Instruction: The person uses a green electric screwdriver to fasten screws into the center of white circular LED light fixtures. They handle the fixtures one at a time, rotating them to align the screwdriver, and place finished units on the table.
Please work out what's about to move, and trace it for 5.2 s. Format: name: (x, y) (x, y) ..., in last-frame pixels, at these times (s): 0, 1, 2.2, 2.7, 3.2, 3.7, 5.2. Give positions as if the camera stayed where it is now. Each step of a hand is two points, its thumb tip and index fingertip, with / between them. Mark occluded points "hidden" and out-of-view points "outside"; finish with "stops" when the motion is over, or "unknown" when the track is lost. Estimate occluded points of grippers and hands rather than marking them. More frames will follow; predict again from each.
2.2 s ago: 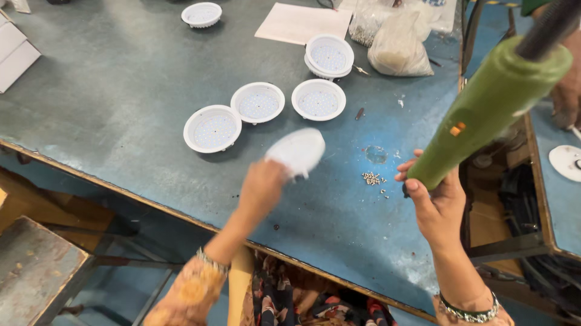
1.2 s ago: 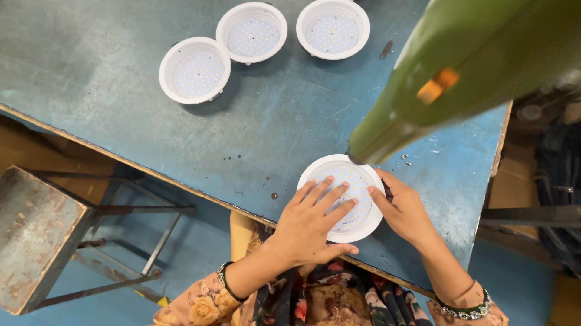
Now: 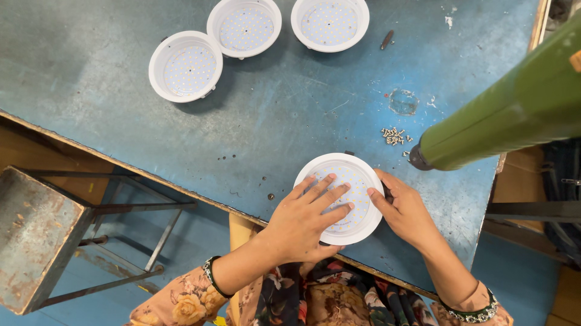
green electric screwdriver: (527, 104) (527, 104) (527, 104) (515, 68) outside (574, 183) (517, 180)
left hand: (337, 245)/(349, 207) (327, 247)/(346, 212) (364, 178)/(369, 154) (382, 119)/(382, 115) (390, 132)/(396, 129) (375, 144)/(374, 136) (349, 192)/(353, 175)
right hand: (369, 191)/(365, 176) (368, 191)/(363, 174) (493, 156)/(471, 154) (450, 152)/outside outside (566, 238)/(543, 178) outside/(480, 183)

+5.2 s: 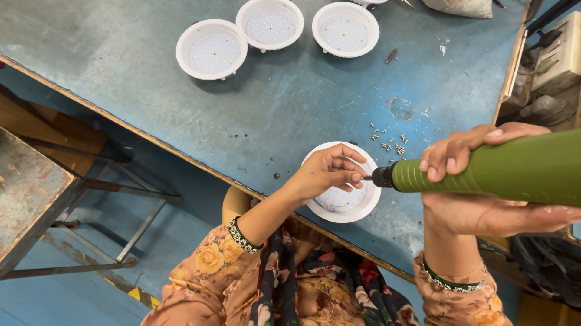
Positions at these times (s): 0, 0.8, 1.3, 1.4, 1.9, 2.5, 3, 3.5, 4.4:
green electric screwdriver: (508, 169) (500, 166) (483, 151) (477, 149) (469, 148) (465, 142) (458, 143) (452, 146) (455, 148)
left hand: (358, 175)/(361, 163) (360, 182)/(367, 154) (360, 175)/(370, 149) (360, 173)/(369, 148) (358, 172)/(369, 149) (358, 174)/(367, 153) (352, 205)/(351, 179) (348, 204)/(351, 180) (347, 202)/(351, 179)
right hand: outside/(485, 160) (563, 223)/(479, 156) (508, 192)/(450, 144) (501, 188)/(444, 141) (492, 187)/(435, 142) (505, 179)/(431, 141) (489, 178)/(427, 141) (482, 177)/(425, 137) (488, 181)/(429, 136)

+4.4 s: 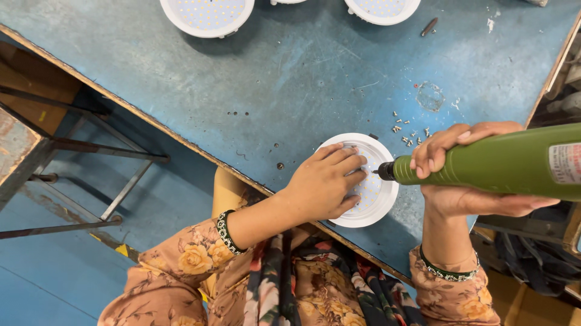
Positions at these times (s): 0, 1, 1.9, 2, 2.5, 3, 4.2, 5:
green electric screwdriver: (504, 163) (546, 198) (522, 211) (521, 211) (522, 211) (514, 213) (492, 217) (486, 225)
left hand: (355, 199)/(363, 174) (351, 158)/(353, 152) (363, 193)/(358, 185) (363, 190)/(359, 184) (364, 191)/(359, 184) (362, 194)/(358, 188) (355, 209)/(357, 193) (337, 200)/(342, 198)
right hand: (548, 216)/(470, 142) outside/(507, 179) outside/(509, 194) outside/(510, 197) outside/(504, 199) outside/(503, 197) (559, 278)/(461, 199) (538, 293)/(475, 196)

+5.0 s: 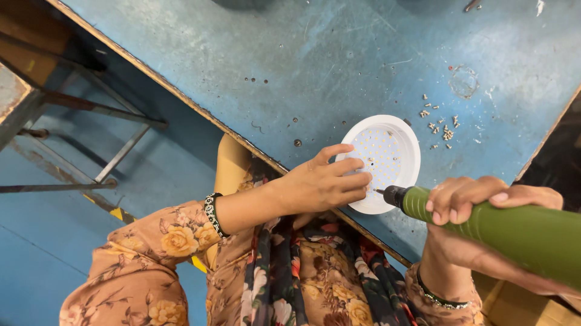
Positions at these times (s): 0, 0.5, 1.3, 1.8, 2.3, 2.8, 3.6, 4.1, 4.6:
green electric screwdriver: (508, 231) (507, 231) (554, 242) outside (572, 217) (560, 214) (515, 110) (494, 100) (472, 88)
white circular LED fixture: (377, 164) (378, 164) (371, 165) (371, 165) (371, 165) (371, 165) (366, 162) stops
left hand: (351, 193)/(356, 191) (352, 190)/(357, 189) (362, 170)/(366, 168) (390, 171)/(385, 169) (390, 185)/(388, 178) (376, 178)/(377, 177) (353, 136)/(356, 135) (349, 136)/(352, 135) (344, 136)/(346, 112)
right hand: (557, 304)/(499, 200) (554, 288)/(493, 205) outside/(544, 211) outside/(564, 204) outside/(565, 194) outside/(558, 192) (560, 162)/(465, 88) (529, 145)/(445, 89) (505, 136)/(422, 86)

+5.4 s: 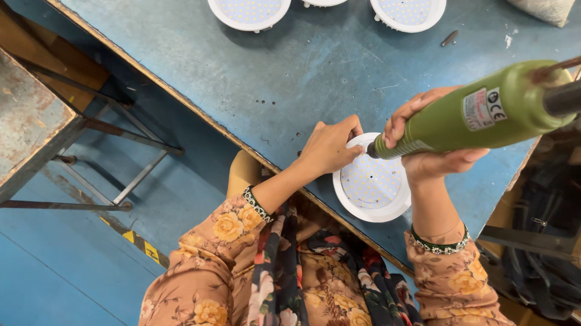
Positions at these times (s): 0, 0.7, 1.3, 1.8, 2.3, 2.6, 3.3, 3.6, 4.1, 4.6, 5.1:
green electric screwdriver: (472, 116) (479, 115) (532, 131) outside outside outside (569, 194) (557, 191) (537, 192) (491, 173) (449, 150)
left hand: (361, 150)/(356, 139) (358, 155)/(360, 144) (359, 151)/(357, 138) (394, 145)/(393, 149) (383, 155)/(385, 158) (383, 152)/(384, 156) (400, 175)/(405, 160) (397, 175)/(403, 153) (384, 177)/(393, 148) (349, 178)/(362, 154) (340, 178)/(354, 156)
right hand: (491, 156)/(421, 111) (514, 149)/(435, 115) outside/(510, 111) outside/(547, 169) outside/(545, 173) outside/(546, 174) outside/(551, 175) outside/(546, 174) outside/(526, 171) (513, 218)/(439, 152) (480, 187)/(408, 140)

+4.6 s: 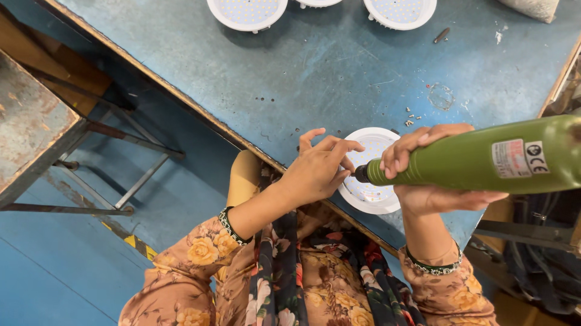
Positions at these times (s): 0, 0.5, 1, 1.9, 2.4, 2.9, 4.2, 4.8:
green electric screwdriver: (481, 160) (440, 140) (442, 140) (505, 150) (510, 143) (505, 143) (533, 202) (516, 203)
white circular LED fixture: (373, 170) (373, 170) (376, 170) (374, 194) (370, 194) (371, 195) (371, 184) (372, 188)
left hand: (347, 173)/(358, 149) (338, 174)/(350, 151) (351, 156)/(348, 135) (385, 159)/(395, 148) (377, 165)/(375, 153) (379, 163)/(373, 155) (367, 152)/(373, 142) (370, 154)/(371, 144)
right hand: (503, 203)/(432, 144) (470, 174)/(401, 132) (475, 172)/(407, 132) (535, 190)/(459, 139) (540, 185)/(460, 137) (537, 182)/(463, 132) outside/(515, 179) (580, 262)/(502, 189)

